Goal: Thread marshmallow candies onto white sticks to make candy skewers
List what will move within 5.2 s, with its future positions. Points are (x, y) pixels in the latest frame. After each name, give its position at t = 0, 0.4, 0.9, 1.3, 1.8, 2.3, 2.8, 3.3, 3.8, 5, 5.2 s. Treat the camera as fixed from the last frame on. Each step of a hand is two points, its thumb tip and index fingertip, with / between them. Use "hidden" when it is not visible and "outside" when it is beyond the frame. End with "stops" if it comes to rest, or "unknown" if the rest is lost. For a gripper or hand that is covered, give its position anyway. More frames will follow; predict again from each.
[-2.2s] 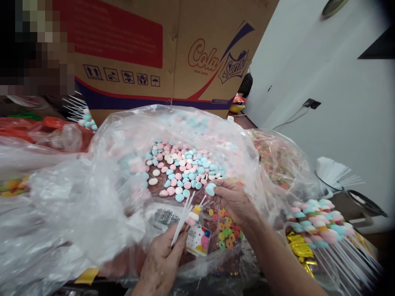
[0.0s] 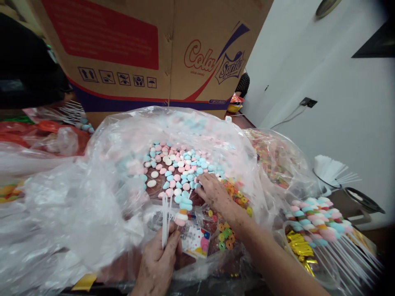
bunch of white sticks: (165, 222) (167, 222) (164, 221) (161, 221) (178, 223) (182, 222) (180, 222) (179, 220) (176, 222) (188, 229) (188, 226)
candy skewer on a white stick: (181, 219) (182, 219) (181, 218) (180, 217) (189, 221) (191, 222) (190, 221) (188, 221) (188, 220) (196, 225) (195, 224)
blue marshmallow: (186, 205) (187, 205) (185, 204) (184, 202) (194, 209) (196, 209) (196, 209) (195, 208) (194, 207) (203, 215) (202, 213)
pink and blue marshmallow: hidden (203, 195) (203, 196) (202, 195) (207, 191) (205, 194) (201, 198) (210, 185) (208, 191) stops
left hand: (180, 230)/(181, 231) (182, 231)/(182, 232) (180, 230)/(181, 230) (178, 231)/(178, 228) (184, 234)/(183, 250) (185, 234)/(185, 251) (184, 233)/(186, 250) (184, 233)/(184, 249) (183, 234)/(185, 248) (188, 240)/(196, 235) (187, 238)/(194, 230)
right hand: (200, 186)/(197, 185) (210, 193)/(207, 198) (207, 193)/(202, 195) (204, 196)/(198, 195) (205, 191)/(204, 191) (206, 192)/(205, 188) (203, 198)/(198, 190) (210, 186)/(205, 179) (219, 201)/(216, 206) (213, 199)/(213, 196) (212, 204)/(209, 199)

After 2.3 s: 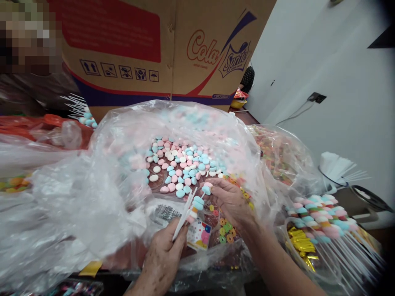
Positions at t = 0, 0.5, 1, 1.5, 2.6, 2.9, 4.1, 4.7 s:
bunch of white sticks: (183, 215) (182, 215) (181, 213) (178, 216) (190, 223) (190, 220) (176, 217) (172, 215)
blue marshmallow: (198, 203) (197, 203) (197, 202) (196, 201) (205, 209) (204, 208) (195, 202) (192, 200)
pink and blue marshmallow: (207, 188) (203, 192) (212, 180) (210, 186) (210, 186) (210, 186) hidden hidden
orange ring candy: hidden hidden hidden hidden (215, 193) (212, 195) (199, 194) (196, 192)
pastel layered marshmallow: hidden hidden hidden hidden hidden hidden (209, 174) (211, 183)
left hand: (187, 227)/(187, 243) (186, 226)/(187, 242) (185, 226)/(185, 242) (185, 227)/(186, 240) (190, 232)/(197, 229) (189, 230)/(196, 223) (187, 227)/(188, 231) (183, 225)/(185, 227)
right hand: (208, 187)/(207, 182) (205, 192)/(200, 185) (212, 181)/(207, 174) (221, 197)/(218, 201) (215, 194)/(215, 191) (214, 199)/(211, 194) (212, 176)/(205, 173) (213, 187)/(206, 186)

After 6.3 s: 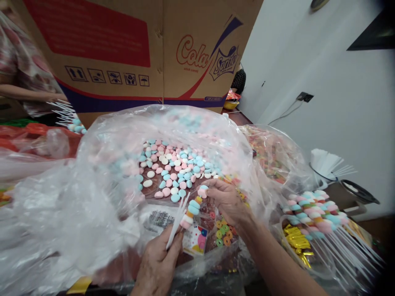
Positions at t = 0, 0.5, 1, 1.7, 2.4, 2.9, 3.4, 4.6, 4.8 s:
bunch of white sticks: (177, 221) (175, 221) (173, 220) (169, 220) hidden hidden (165, 218) (161, 220) (159, 218)
candy skewer on a white stick: (189, 218) (187, 217) (185, 219) (184, 216) (191, 212) (336, 197) (335, 204) hidden hidden
blue marshmallow: (194, 207) (192, 207) (188, 210) (186, 209) (192, 206) (336, 194) hidden hidden hidden
orange ring candy: (198, 200) (196, 201) (193, 201) (189, 202) (196, 199) hidden hidden hidden hidden
pastel layered marshmallow: (202, 192) (197, 196) (191, 200) (192, 196) (198, 191) (335, 183) hidden hidden hidden
left hand: (182, 235)/(186, 237) (180, 233)/(185, 237) (180, 232)/(178, 252) (180, 231)/(183, 246) unknown
right hand: (203, 190)/(204, 186) (199, 197)/(193, 190) (196, 205)/(186, 195) (196, 203)/(194, 184) (186, 222)/(189, 201) (337, 202)/(323, 187) (323, 202)/(319, 196) (219, 183)/(214, 184) (220, 186)/(215, 189)

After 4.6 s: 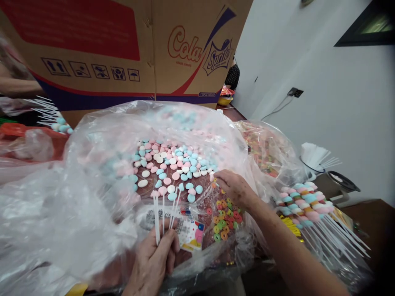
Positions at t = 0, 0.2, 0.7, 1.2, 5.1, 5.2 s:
right hand: (215, 180)/(210, 181) (216, 183)/(211, 186) (218, 189)/(218, 196) (220, 189)/(218, 193) unknown

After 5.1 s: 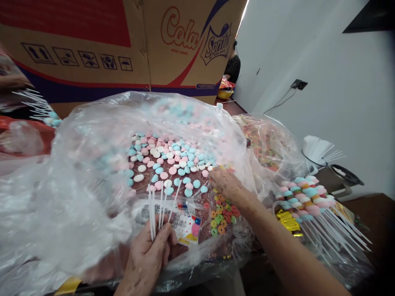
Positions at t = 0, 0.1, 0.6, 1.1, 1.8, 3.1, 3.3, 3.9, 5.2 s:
bunch of white sticks: (155, 214) (155, 214) (159, 215) (160, 213) (160, 214) (160, 214) (162, 214) (169, 212) (156, 215)
white skewer stick: (175, 201) (175, 202) (178, 206) (178, 206) (176, 208) (177, 208) (176, 211) (183, 206) (173, 205)
blue marshmallow: (204, 189) (204, 189) (204, 189) (204, 189) (204, 189) (194, 181) (194, 181) (194, 180) (172, 209)
left hand: (173, 223)/(171, 228) (172, 223)/(171, 227) (174, 224)/(175, 232) (174, 223)/(175, 229) (174, 223)/(174, 229) (174, 223)/(174, 229) (176, 223)/(176, 231) (175, 223)/(175, 240) (171, 221)/(172, 234)

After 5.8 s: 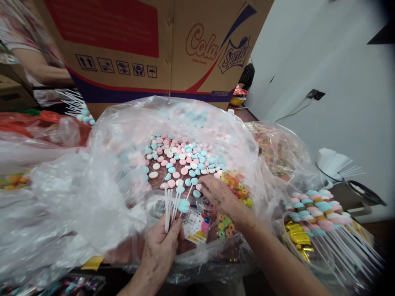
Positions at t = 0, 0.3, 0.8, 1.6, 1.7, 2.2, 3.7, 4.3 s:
bunch of white sticks: (170, 210) (171, 209) (171, 210) (184, 213) (184, 213) (180, 210) (171, 209) (171, 209)
white skewer stick: (186, 202) (186, 202) (187, 202) (197, 206) (197, 206) (191, 207) (186, 203) (186, 202)
blue marshmallow: (184, 206) (184, 206) (185, 206) (193, 211) (193, 212) (190, 211) (184, 207) (184, 206)
orange ring candy: hidden hidden hidden (209, 186) (209, 187) (194, 201) (188, 197) (188, 197)
left hand: (182, 218)/(181, 233) (182, 218)/(182, 232) (182, 219)/(182, 233) (186, 222)/(189, 235) (186, 223)/(189, 234) (185, 221)/(184, 238) (183, 218)/(182, 232) (181, 218)/(182, 229)
right hand: (203, 186)/(199, 186) (225, 191)/(224, 196) (226, 191)/(224, 193) (209, 187)/(208, 185) (210, 187)/(208, 185) (202, 198)/(194, 192) (214, 180)/(212, 184) (204, 192)/(199, 194)

